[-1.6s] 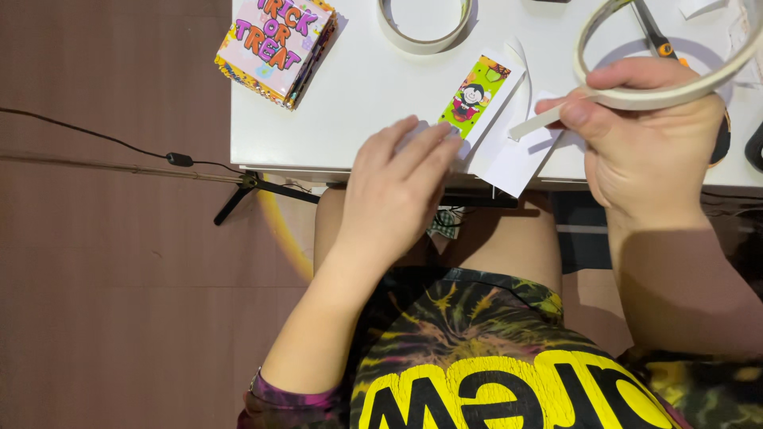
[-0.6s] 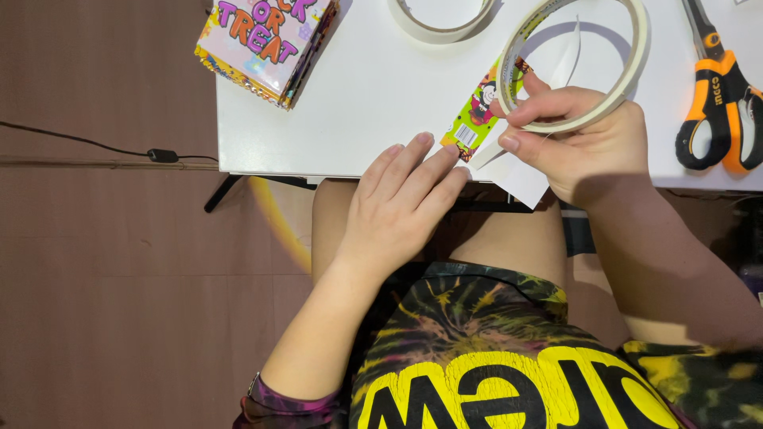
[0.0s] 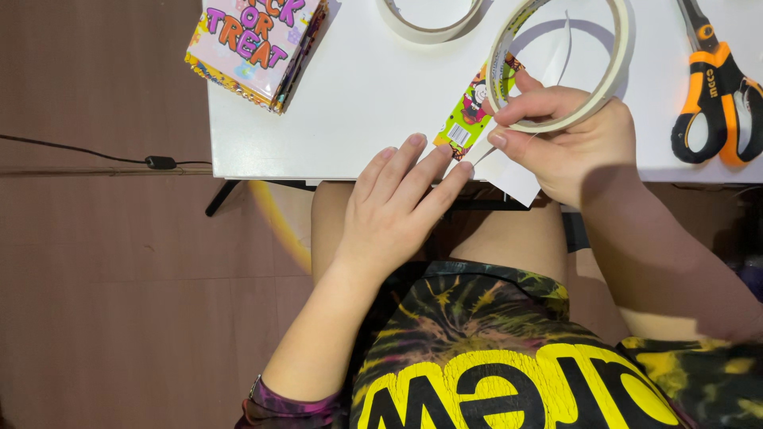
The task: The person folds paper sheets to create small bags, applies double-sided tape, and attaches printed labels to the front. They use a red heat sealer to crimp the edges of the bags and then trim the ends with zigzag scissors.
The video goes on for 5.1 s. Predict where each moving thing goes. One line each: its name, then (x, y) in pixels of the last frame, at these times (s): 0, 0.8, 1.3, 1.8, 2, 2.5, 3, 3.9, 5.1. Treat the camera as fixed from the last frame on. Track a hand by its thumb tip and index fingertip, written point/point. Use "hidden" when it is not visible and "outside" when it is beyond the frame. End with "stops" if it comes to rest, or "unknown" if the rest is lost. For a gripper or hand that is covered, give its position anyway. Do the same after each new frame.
green Halloween printed paper bag: (494, 133) (517, 124) (511, 120) (511, 119) (512, 119) (532, 125) (536, 124) (544, 124) (547, 126)
narrow double-sided tape roll: (558, 57) (610, 11) (604, 10) (585, 24) (569, 30) (533, 17) (550, 17) (565, 21) (583, 17)
left hand: (444, 181)/(464, 166) (451, 178)/(466, 161) (453, 175)/(466, 161) (452, 176)/(466, 162) (454, 179)/(467, 161) (552, 162)/(515, 90) (529, 159)/(499, 141) (513, 107)/(529, 68) (527, 83)/(529, 62)
right hand: (495, 131)/(502, 117) (539, 79)/(552, 56) (520, 68)/(537, 52) (514, 73)/(528, 54) (513, 76)/(524, 58) (507, 76)/(531, 69) (517, 71)/(524, 56) (535, 45)/(545, 43) (603, 54)/(627, 44)

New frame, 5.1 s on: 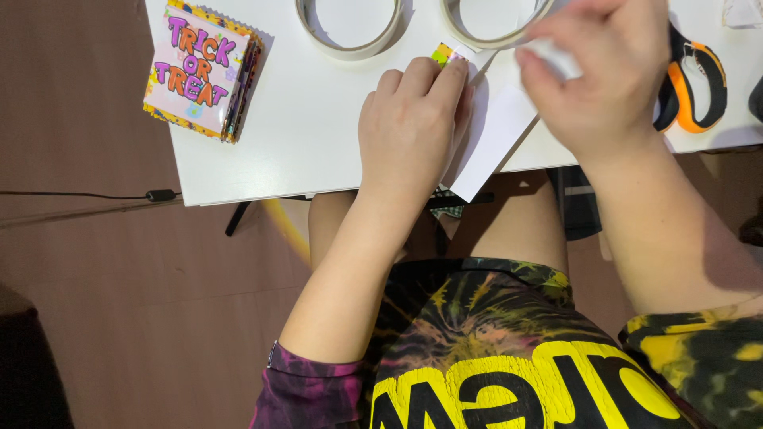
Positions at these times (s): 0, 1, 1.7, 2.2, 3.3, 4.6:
green Halloween printed paper bag: (484, 119) (479, 121) (455, 160) (440, 141) (397, 163) (409, 179)
narrow double-sided tape roll: (496, 10) (496, 10) (473, 4) (448, 8) (455, 28) (455, 28)
orange and black scissors: (684, 69) (684, 69) (655, 53) (703, 84) (567, 204) (566, 182)
left hand: (457, 82)/(454, 61) (453, 83)/(454, 62) (442, 69)/(440, 74) (448, 74)/(458, 83) (466, 96)/(455, 121) (454, 110)/(442, 136)
right hand: (527, 42)/(542, 31) (513, 59)/(519, 71) (667, 99)/(671, 40) (663, 145)/(705, 51) (573, 240)/(544, 188) (571, 222)/(561, 159)

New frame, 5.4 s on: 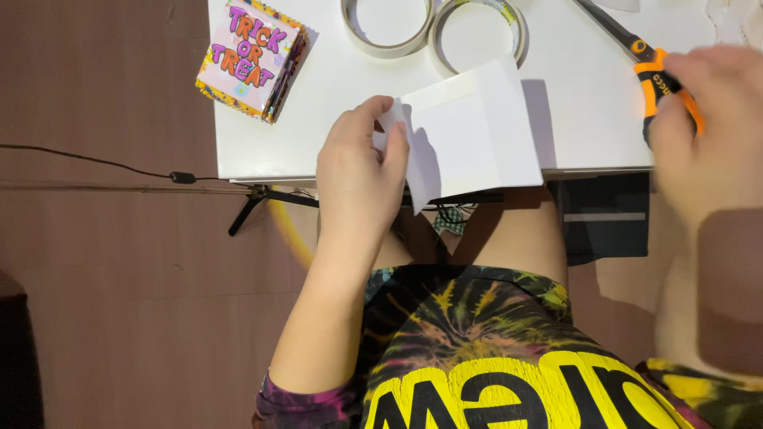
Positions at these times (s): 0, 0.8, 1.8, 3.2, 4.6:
green Halloween printed paper bag: (463, 133) (433, 121) (437, 128) (431, 112) (458, 96)
left hand: (394, 127)/(388, 102) (425, 195)/(421, 186) (447, 213)/(449, 213) (398, 178)/(397, 171) (434, 149)/(428, 133)
right hand: (667, 111)/(656, 78) (444, 183)/(444, 182) (457, 198)/(460, 204) (523, 98)/(495, 78) (466, 97)/(460, 109)

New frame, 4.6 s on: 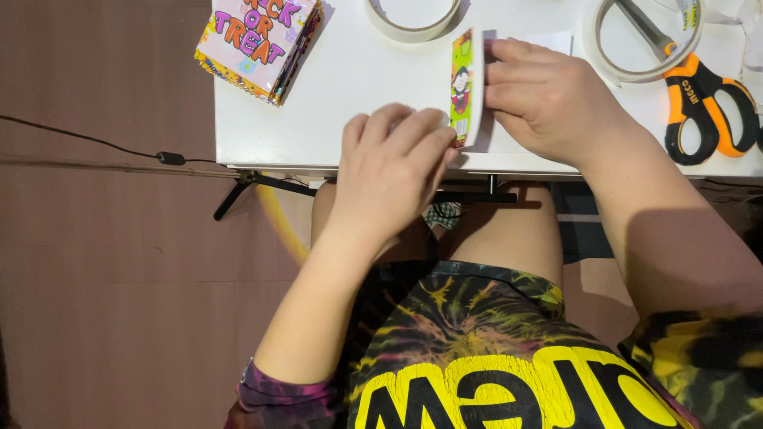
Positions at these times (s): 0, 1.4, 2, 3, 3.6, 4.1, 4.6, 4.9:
green Halloween printed paper bag: (483, 89) (490, 95) (493, 96) (501, 96) (505, 93) (500, 90) (515, 91) (515, 94)
left hand: (455, 145)/(448, 127) (465, 137)/(463, 76) (456, 98)/(458, 41) (488, 150)/(440, 51) (487, 151)/(439, 52) (486, 148)/(439, 51) (486, 152)/(440, 51) (480, 147)/(470, 87)
right hand: (489, 91)/(481, 104) (482, 122)/(482, 114) (489, 141)/(490, 128) (503, 149)/(502, 140) (511, 154)/(507, 146) (502, 144)/(504, 139) (697, 32)/(696, 39) (646, 83)/(631, 78)

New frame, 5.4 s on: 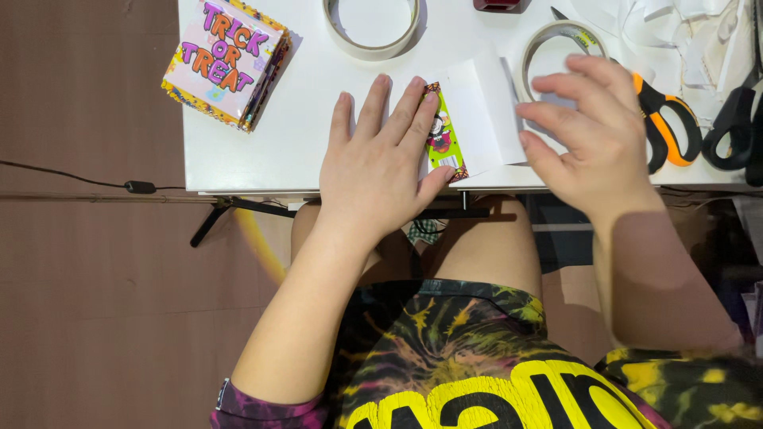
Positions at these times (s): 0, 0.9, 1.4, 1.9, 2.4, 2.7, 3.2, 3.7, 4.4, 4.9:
green Halloween printed paper bag: (471, 119) (457, 120) (456, 120) (458, 123) (460, 122) (461, 122) (461, 122) (461, 122) (454, 122) (453, 120)
right hand: (521, 124)/(522, 111) (481, 143)/(472, 132) (481, 145)/(472, 133) (478, 147)/(462, 132) (489, 173)/(480, 131) (484, 173)/(482, 157) (482, 170)/(473, 160) (479, 169)/(469, 160) (486, 146)/(473, 140) (464, 163)/(444, 98)

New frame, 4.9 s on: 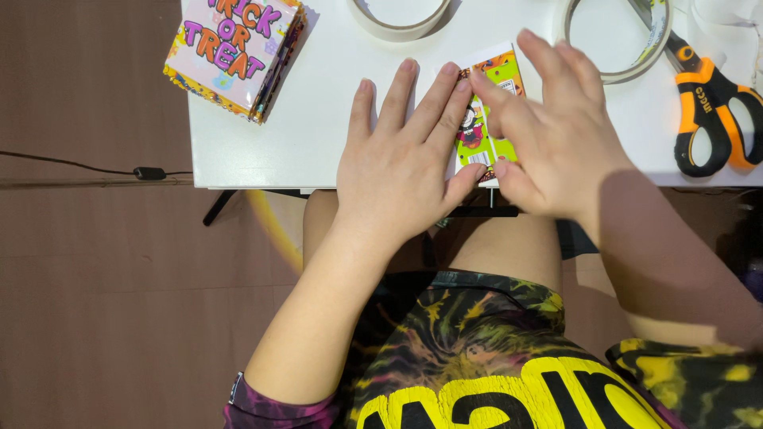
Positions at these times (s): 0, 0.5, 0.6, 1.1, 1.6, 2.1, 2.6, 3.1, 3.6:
green Halloween printed paper bag: (486, 113) (495, 112) (488, 111) (487, 114) (492, 118) (493, 115) (494, 155) (452, 134) (459, 135)
left hand: (486, 162)/(466, 81) (507, 154)/(470, 89) (507, 155)/(486, 90) (508, 156)/(496, 91) (505, 154)/(490, 83) (512, 163)/(491, 90) (442, 175)/(436, 136) (521, 167)/(495, 105) (458, 153)/(419, 86)
right hand: (495, 162)/(476, 87) (545, 215)/(535, 139) (528, 203)/(530, 127) (506, 136)/(530, 89) (543, 197)/(544, 123) (563, 272)/(573, 208) (594, 239)/(619, 191) (481, 190)/(483, 123) (520, 151)/(523, 110)

